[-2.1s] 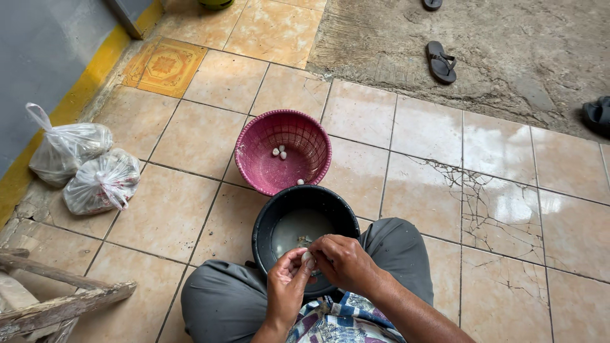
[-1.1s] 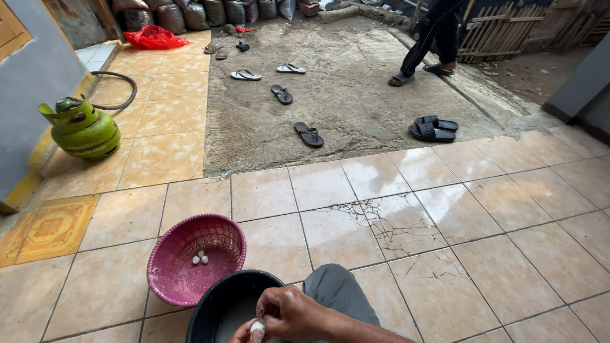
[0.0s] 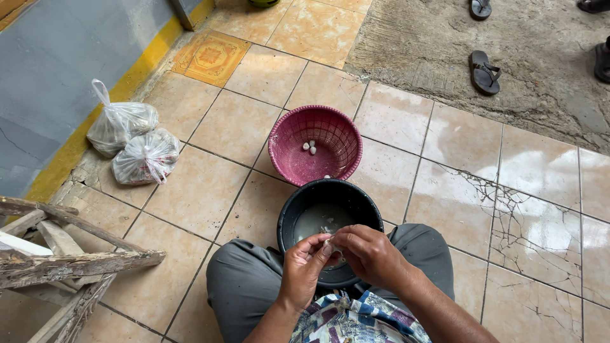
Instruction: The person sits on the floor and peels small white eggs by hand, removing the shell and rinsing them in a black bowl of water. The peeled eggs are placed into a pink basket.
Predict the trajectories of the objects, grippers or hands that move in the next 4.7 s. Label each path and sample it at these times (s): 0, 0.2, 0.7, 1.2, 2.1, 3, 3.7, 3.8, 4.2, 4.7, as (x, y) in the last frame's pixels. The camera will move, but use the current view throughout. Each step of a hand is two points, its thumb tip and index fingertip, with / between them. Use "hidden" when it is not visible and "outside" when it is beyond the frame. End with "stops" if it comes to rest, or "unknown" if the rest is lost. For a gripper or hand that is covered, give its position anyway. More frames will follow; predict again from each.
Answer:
small white egg: (331, 245) (327, 245) (333, 236) (307, 177) (320, 160) stops
left hand: (328, 248)/(333, 237) (330, 248)/(333, 237) (329, 243)/(336, 231) (306, 171)/(311, 165) (325, 214)/(310, 203) (315, 235)/(310, 223) (312, 231)/(305, 219) (312, 231)/(305, 218) (311, 232)/(304, 220) (309, 234)/(302, 223)
right hand: (339, 252)/(334, 239) (337, 256)/(333, 243) (347, 226)/(344, 222) (336, 253)/(334, 245) (331, 242)/(326, 238) (307, 270)/(307, 266) (299, 270)/(298, 266) (300, 262)/(299, 257) stops

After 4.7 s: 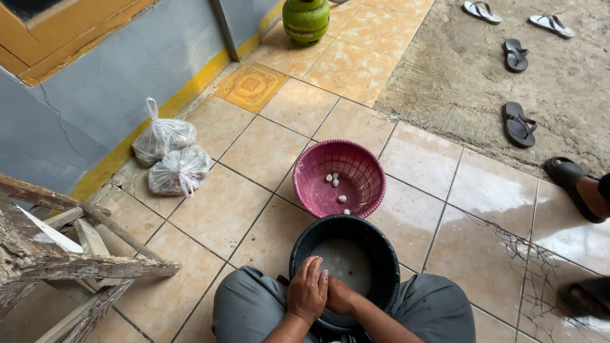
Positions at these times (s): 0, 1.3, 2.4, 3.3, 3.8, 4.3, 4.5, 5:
small white egg: hidden (347, 272) (349, 276) (351, 280) (349, 281) (353, 287) (352, 289) (348, 279)
left hand: (325, 270)/(319, 257) (349, 276)/(345, 265) (351, 286)/(350, 270) (349, 283)/(354, 273) (344, 285)/(347, 273) (344, 288)/(351, 278) (344, 287)/(354, 279) (341, 284)/(346, 271)
right hand: (309, 299)/(308, 296) (354, 272)/(357, 267) (359, 276)/(360, 269) (357, 280)/(351, 272) (363, 281)/(362, 272) (361, 283)/(360, 280) (364, 286)/(362, 283) (357, 285)/(353, 279)

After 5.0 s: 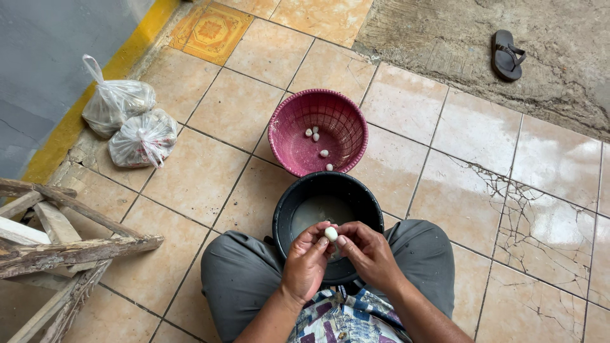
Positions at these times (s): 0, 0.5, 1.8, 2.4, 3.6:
left hand: (324, 239)/(329, 226) (337, 242)/(337, 230) (328, 247)/(322, 240) (335, 250)/(330, 233) (324, 243)/(336, 238)

